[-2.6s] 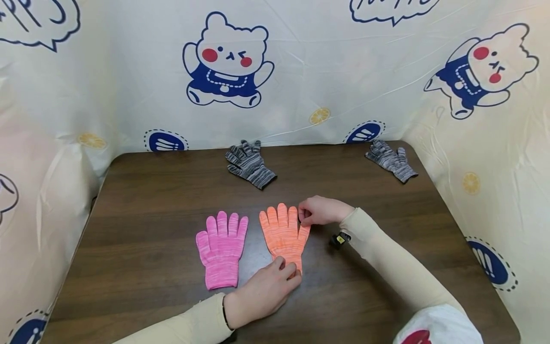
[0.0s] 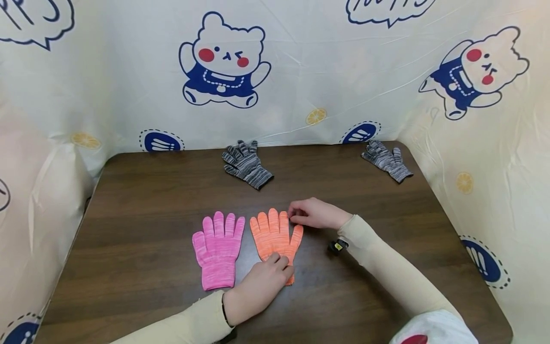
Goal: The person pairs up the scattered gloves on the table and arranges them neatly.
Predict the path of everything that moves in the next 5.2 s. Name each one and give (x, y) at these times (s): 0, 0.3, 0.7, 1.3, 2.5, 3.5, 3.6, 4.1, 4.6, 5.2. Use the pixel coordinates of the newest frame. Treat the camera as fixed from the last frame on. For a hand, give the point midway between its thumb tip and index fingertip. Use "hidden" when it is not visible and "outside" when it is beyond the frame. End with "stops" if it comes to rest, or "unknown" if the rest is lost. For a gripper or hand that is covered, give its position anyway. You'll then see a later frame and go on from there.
right hand: (283, 222) (276, 223) (274, 215) (275, 216) (265, 211) (264, 209) (263, 208) (255, 215) (257, 213) (246, 229)

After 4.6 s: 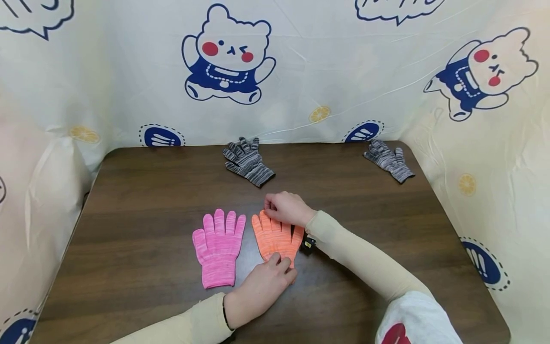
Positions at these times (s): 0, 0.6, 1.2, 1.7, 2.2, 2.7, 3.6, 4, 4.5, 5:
black and gray striped glove: (247, 161) (247, 161) (247, 161) (247, 161) (247, 162) (257, 166) (297, 179) (314, 188) (328, 202) (334, 217)
right hand: (258, 212) (248, 227) (254, 209) (254, 186) (247, 183) (255, 184) (293, 199) (305, 207) (317, 219) (321, 234)

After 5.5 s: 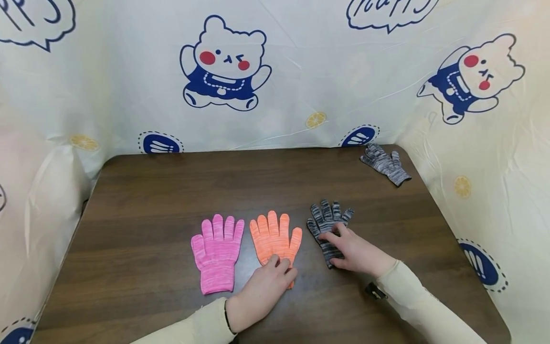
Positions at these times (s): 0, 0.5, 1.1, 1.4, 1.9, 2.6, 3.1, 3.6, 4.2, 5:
black and gray striped glove: (331, 231) (331, 233) (329, 239) stops
left hand: (282, 279) (283, 279) (283, 279) (284, 279) (284, 279) (285, 280) (284, 280) (285, 280) (283, 278) (325, 268)
right hand: (317, 250) (316, 252) (314, 257) (315, 255) (315, 255) (319, 258) (317, 256) (319, 254) (323, 249) (333, 240)

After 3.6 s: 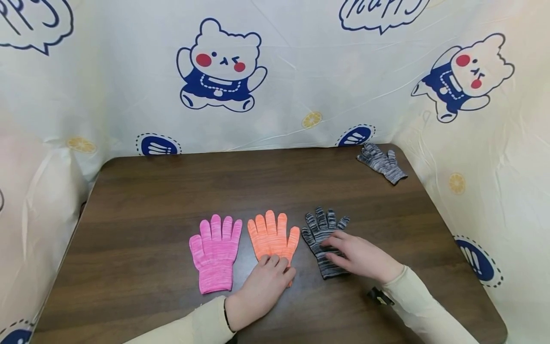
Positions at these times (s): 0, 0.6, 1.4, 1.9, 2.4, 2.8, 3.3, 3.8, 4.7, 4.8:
gray marled knit glove: (382, 163) (382, 163) (382, 163) (382, 163) (382, 163) (382, 163) (382, 163) (381, 163) (382, 177) (383, 180)
left hand: (283, 279) (282, 277) (323, 266) (326, 272) stops
right hand: (317, 252) (321, 247) (330, 238) (333, 232) (343, 225) (352, 212) (367, 197) (380, 177) (377, 189) (376, 191)

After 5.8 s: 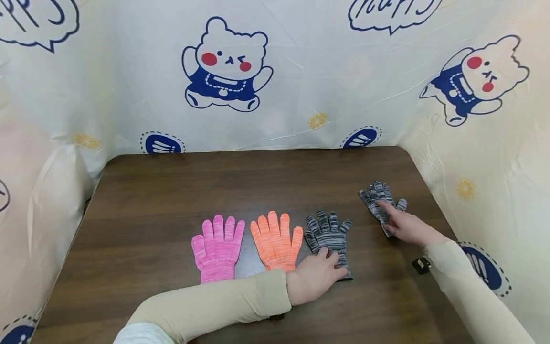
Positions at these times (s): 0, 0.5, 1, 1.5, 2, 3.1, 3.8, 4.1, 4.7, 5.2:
gray marled knit glove: (383, 206) (383, 216) (380, 229) (377, 237) stops
left hand: (329, 275) (330, 275) (329, 275) (330, 275) (331, 275) (348, 280) (373, 289) (369, 288) (369, 286) (362, 280)
right hand: (372, 215) (366, 225) (363, 240) (360, 247) (359, 242) (376, 215) (367, 211) (368, 211) (369, 213) (375, 214)

